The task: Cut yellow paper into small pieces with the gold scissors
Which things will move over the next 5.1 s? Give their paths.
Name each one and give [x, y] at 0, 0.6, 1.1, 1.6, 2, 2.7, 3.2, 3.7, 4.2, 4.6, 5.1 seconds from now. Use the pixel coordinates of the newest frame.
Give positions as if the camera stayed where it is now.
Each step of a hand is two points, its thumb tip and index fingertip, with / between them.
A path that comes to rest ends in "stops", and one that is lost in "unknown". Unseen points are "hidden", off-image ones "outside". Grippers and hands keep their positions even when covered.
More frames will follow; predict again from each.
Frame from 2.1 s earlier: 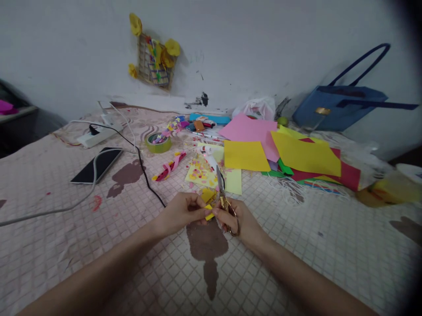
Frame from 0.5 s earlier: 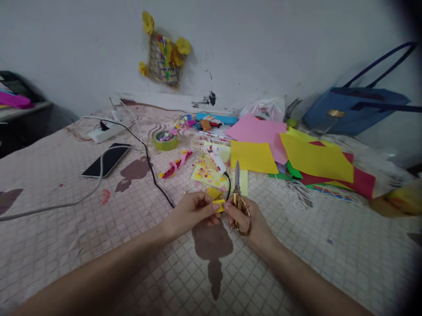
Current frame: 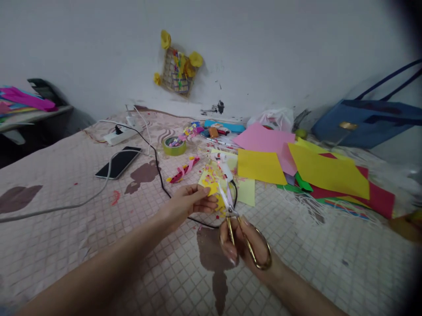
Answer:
gold scissors: [233, 219] [229, 220] [230, 220] [229, 219] [228, 219] [231, 217] [230, 218] [230, 220] [244, 208] [243, 208] [241, 207]
small yellow paper piece: [211, 189] [209, 185] [210, 184] [209, 185] [209, 186] [215, 193] [215, 194] [215, 195] [225, 213] [223, 214] [232, 221]
left hand: [212, 191]/[210, 197] [207, 186]/[209, 191] [208, 186]/[210, 191] [207, 187]/[209, 190] [206, 186]/[210, 190] [216, 195]/[215, 200] [216, 196]/[213, 201] [215, 196]/[210, 200] [226, 212]/[223, 219] [224, 211]/[219, 212] [228, 218]/[231, 219]
right hand: [241, 216]/[227, 243] [243, 217]/[223, 248] [243, 215]/[223, 248] [241, 215]/[225, 249] [240, 214]/[226, 249] [240, 211]/[227, 244] [242, 214]/[231, 245] [240, 218]/[230, 248] [229, 215]/[233, 221] [231, 214]/[234, 221] [237, 211]/[242, 227]

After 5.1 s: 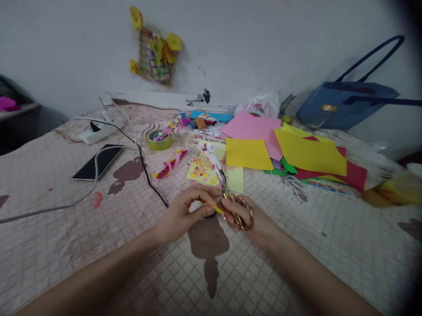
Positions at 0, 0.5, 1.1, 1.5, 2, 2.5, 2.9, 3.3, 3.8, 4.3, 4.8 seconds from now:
left hand: [214, 208]/[217, 208] [216, 214]/[221, 212] [219, 214]/[218, 214] [219, 212]/[216, 204] [218, 208]/[215, 205] [220, 214]/[218, 215] [220, 213]/[219, 218] [219, 212]/[218, 220] [219, 212]/[216, 220] [219, 213]/[218, 221] [221, 217]/[219, 224]
right hand: [224, 200]/[229, 214] [221, 205]/[223, 210] [222, 204]/[223, 210] [219, 206]/[221, 213] [219, 205]/[221, 215] [219, 206]/[222, 213] [218, 206]/[222, 215] [221, 203]/[225, 215] [219, 203]/[225, 216] [219, 207]/[221, 215] [216, 209]/[220, 219]

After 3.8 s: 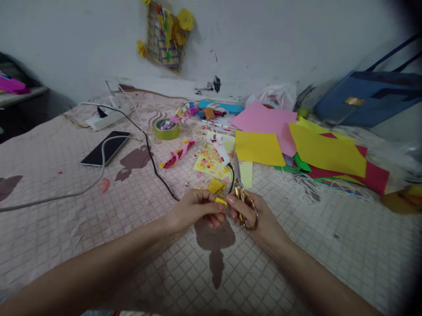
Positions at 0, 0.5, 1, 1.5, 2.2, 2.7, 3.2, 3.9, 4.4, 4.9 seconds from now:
gold scissors: [239, 191] [238, 192] [237, 192] [254, 178] [248, 181] [233, 194] [237, 190] stops
small yellow paper piece: [222, 201] [221, 202] [220, 204] [221, 223] [216, 218] stops
small yellow paper piece: hidden hidden hidden [238, 193] [233, 193] [221, 201] stops
left hand: [228, 206]/[224, 214] [228, 207]/[226, 214] [230, 211]/[226, 217] [223, 220]/[215, 230] [220, 200]/[219, 193] [222, 198]/[219, 197] [224, 208]/[224, 205] [226, 205]/[218, 197] stops
right hand: [229, 196]/[233, 210] [227, 200]/[229, 209] [224, 202]/[228, 212] [248, 186]/[251, 189] [239, 194]/[242, 196] [222, 203]/[226, 209] [228, 201]/[232, 209] [228, 198]/[230, 210] stops

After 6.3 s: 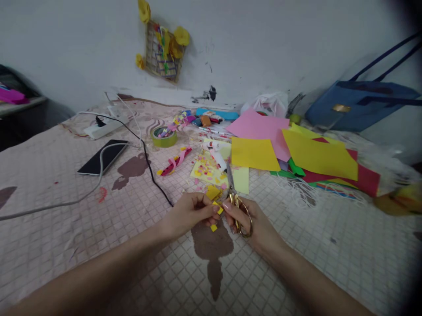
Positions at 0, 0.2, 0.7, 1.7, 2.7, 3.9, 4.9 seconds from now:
left hand: [223, 209]/[216, 215] [222, 209]/[215, 215] [223, 212]/[217, 216] [222, 220]/[218, 224] [220, 208]/[214, 214] [220, 212]/[215, 216] [219, 205]/[212, 212]
right hand: [225, 203]/[228, 218] [222, 207]/[223, 215] [220, 212]/[225, 218] [218, 211]/[221, 219] [220, 207]/[224, 218] [220, 208]/[224, 219] [223, 202]/[226, 215]

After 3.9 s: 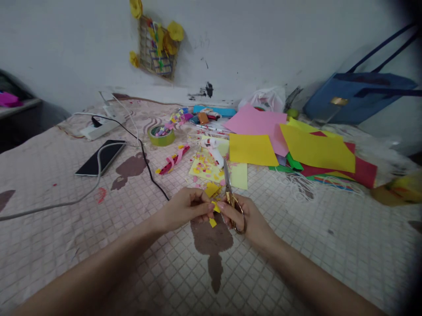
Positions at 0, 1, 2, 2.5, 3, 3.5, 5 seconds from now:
gold scissors: [229, 195] [233, 192] [232, 193] [238, 187] [239, 190] [239, 189] [237, 184]
small yellow paper piece: [216, 207] [214, 204] [218, 207] [221, 200] [222, 201] [221, 200] [218, 193]
right hand: [218, 204]/[223, 214] [221, 198]/[224, 211] [222, 202]/[224, 210] [227, 195]/[229, 201] [226, 195]/[229, 203] [227, 194]/[230, 206] [224, 191]/[225, 200]

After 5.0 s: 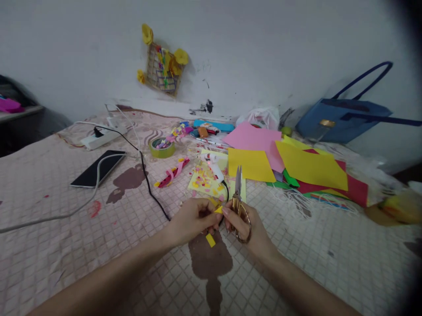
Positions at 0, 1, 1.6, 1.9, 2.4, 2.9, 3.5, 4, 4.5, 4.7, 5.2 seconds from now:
gold scissors: [237, 202] [239, 204] [236, 205] [232, 209] [229, 211] [237, 205] [225, 215] [237, 207] stops
small yellow paper piece: [218, 210] [217, 208] [217, 208] [214, 202] [213, 199] [221, 217] [213, 201] [215, 205] [219, 216] [218, 212] [220, 224]
left hand: [225, 216]/[217, 223] [221, 208]/[214, 215] [220, 207]/[214, 212] [216, 200]/[211, 206] [215, 198]/[210, 203] [224, 216]/[219, 222] [214, 199]/[211, 205] [218, 203]/[212, 209] [223, 213]/[218, 220] [221, 209]/[215, 216] [225, 219]/[218, 226]
right hand: [224, 209]/[225, 217] [227, 207]/[228, 221] [223, 211]/[225, 221] [226, 212]/[225, 230] [225, 214]/[223, 233] [224, 213]/[226, 223] [221, 218]/[225, 235] [225, 213]/[226, 223] [224, 214]/[227, 223] [224, 212]/[227, 223] [222, 215]/[226, 225]

